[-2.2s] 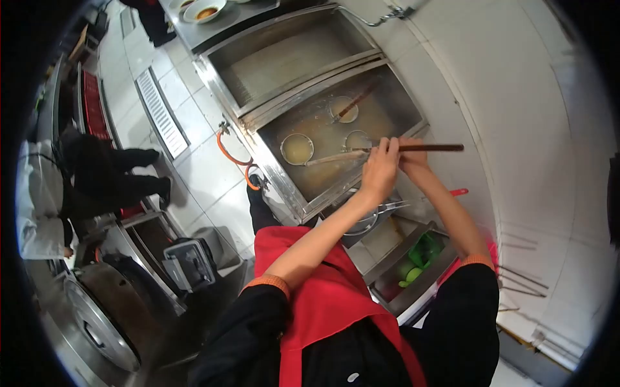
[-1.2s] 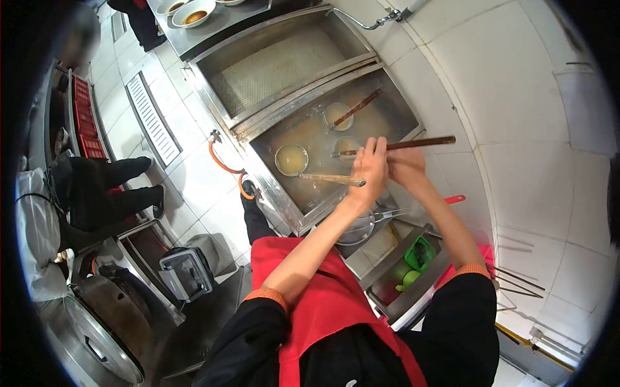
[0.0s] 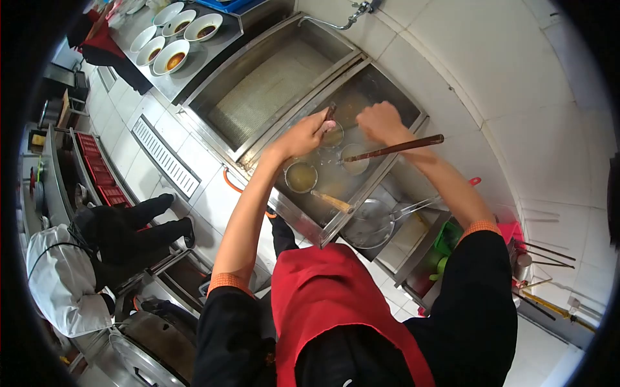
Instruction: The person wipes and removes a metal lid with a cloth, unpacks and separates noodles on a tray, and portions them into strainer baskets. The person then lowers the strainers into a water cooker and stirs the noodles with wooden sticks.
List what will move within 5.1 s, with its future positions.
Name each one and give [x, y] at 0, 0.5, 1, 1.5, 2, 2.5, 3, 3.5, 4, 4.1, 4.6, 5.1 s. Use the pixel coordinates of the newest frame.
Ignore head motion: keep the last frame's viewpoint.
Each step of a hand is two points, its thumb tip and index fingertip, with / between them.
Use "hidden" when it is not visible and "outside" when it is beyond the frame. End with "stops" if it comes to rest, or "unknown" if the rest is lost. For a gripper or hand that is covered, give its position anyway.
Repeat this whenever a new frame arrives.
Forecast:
strainer basket with light wooden handle: [301, 177] [301, 177] [301, 177] [314, 190] [315, 190] [317, 189] [312, 185] stops
long stirring chopsticks: [348, 127] [350, 131] hidden hidden hidden hidden hidden [417, 232] [393, 258] [408, 248] [428, 230] [426, 148]
left hand: [336, 120]/[330, 122] [319, 135]/[317, 125] [340, 212]/[335, 186] [357, 243]/[350, 237] [349, 244]/[344, 239] [341, 244]/[339, 239] [320, 218]/[318, 215] [309, 211]/[308, 207] [265, 268]/[256, 258] [254, 286]/[246, 278] [237, 301]/[235, 294] [240, 295]/[242, 288]
right hand: [369, 130]/[371, 130] [375, 132]/[380, 132] [396, 152]/[398, 149] [361, 201]/[362, 203] [355, 206]/[359, 208] [358, 205]/[361, 207] [374, 209]/[376, 211] [446, 255]/[446, 251] [429, 269]/[426, 262] [436, 267]/[432, 261] [448, 265]/[444, 259] [450, 174]/[449, 170]

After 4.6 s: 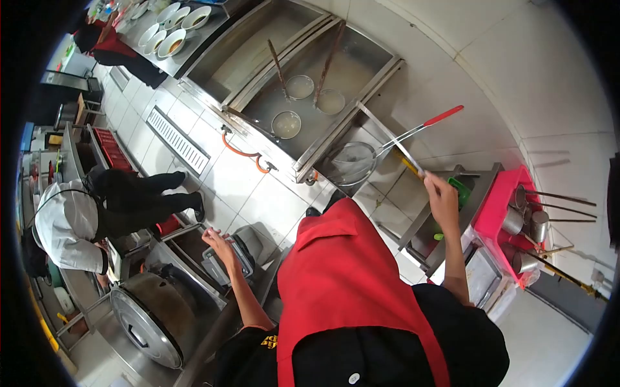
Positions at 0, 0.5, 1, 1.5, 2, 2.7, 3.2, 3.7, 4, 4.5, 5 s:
strainer basket with long dark wooden handle: [330, 102] [330, 102] [330, 102] [330, 102] [329, 102] [318, 116] [318, 109] stops
wooden-handled strainer basket of thin noodles: hidden hidden hidden hidden hidden hidden hidden [518, 195] [518, 195] [531, 194] [533, 129]
wooden-handled strainer basket of wide noodles: hidden hidden hidden hidden hidden hidden hidden [528, 215] [528, 215] [546, 215] [572, 137]
long stirring chopsticks: [392, 140] [373, 60] [333, 72] [311, 67] [344, 81] [332, 110] [385, 128] [532, 299] [545, 292] [531, 306] [556, 251]
left hand: [210, 228]/[212, 225] [211, 220]/[217, 217] [232, 208]/[235, 208] [303, 138]/[300, 128] [339, 91]/[334, 81] [329, 124]/[323, 116] [299, 101]/[288, 92] [499, 200]/[508, 188] [564, 220]/[571, 195] [588, 216]/[580, 214] unknown
right hand: [424, 180]/[421, 177] [407, 82]/[406, 80] [353, 67]/[351, 67] [336, 62]/[335, 61] [365, 82]/[367, 85] [350, 113]/[354, 113] [413, 163]/[416, 162] [515, 279]/[512, 285] [532, 276]/[531, 278] [513, 293]/[511, 298] [523, 231]/[521, 239]

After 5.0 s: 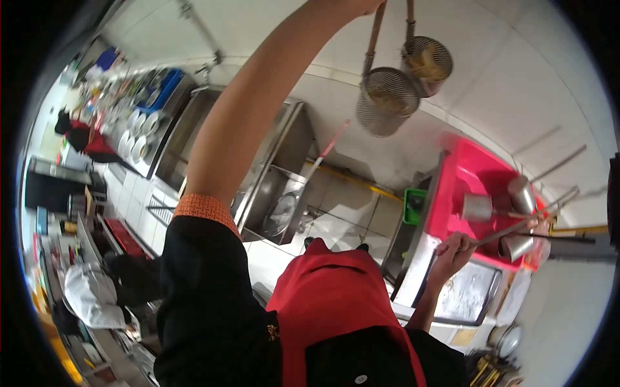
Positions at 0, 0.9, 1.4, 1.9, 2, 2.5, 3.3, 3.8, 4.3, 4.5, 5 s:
wooden-handled strainer basket of thin noodles: [387, 101] [248, 140] [245, 145] [244, 145] [244, 145] [246, 150] [242, 150] [242, 151] [250, 155] [253, 158] [255, 159]
wooden-handled strainer basket of wide noodles: [426, 65] [244, 113] [248, 122] [248, 123] [247, 125] [241, 130] [227, 142] [229, 144] [234, 147] stops
long stirring chopsticks: [518, 225] [239, 89] [240, 106] [241, 105] [244, 107] [235, 115] [220, 130] [223, 130] [231, 124] [234, 116] [246, 145]
left hand: outside [208, 82]/[211, 81] [203, 85]/[203, 87] [201, 90]/[202, 88] [202, 91]/[203, 89] [195, 108]/[190, 106] [178, 118]/[175, 118] [179, 119]/[176, 120] [206, 131]/[203, 135] [221, 145]/[219, 144] [220, 150]/[220, 145]
right hand: [450, 224]/[452, 234] [259, 78]/[263, 80] [243, 97]/[245, 98] [244, 94]/[248, 93] [246, 95]/[249, 95] [238, 102]/[242, 102] [224, 118]/[226, 117] [225, 117]/[228, 115] [238, 111]/[241, 111] [236, 103]/[240, 103] [245, 128]/[249, 128]

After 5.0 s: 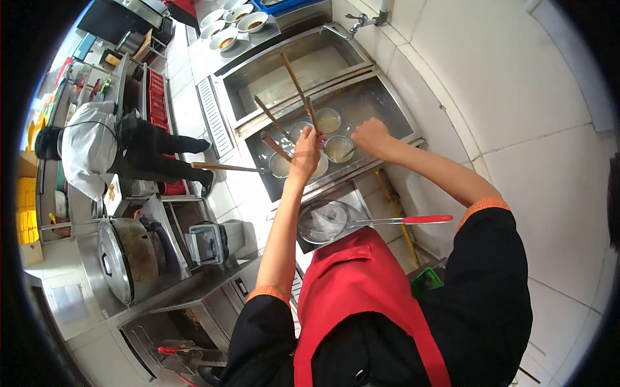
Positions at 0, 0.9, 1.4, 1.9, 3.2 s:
long stirring chopsticks: [349, 152] [352, 140] [357, 146] [372, 159] hidden
left hand: [319, 137]/[322, 132] [319, 134]/[319, 132] [321, 144]/[324, 135] [279, 224]/[286, 217] [171, 137]/[178, 131]
right hand: [361, 135]/[365, 137] [366, 135]/[371, 137] [372, 140]/[377, 142] [406, 149]/[408, 150] [167, 119]/[165, 122]

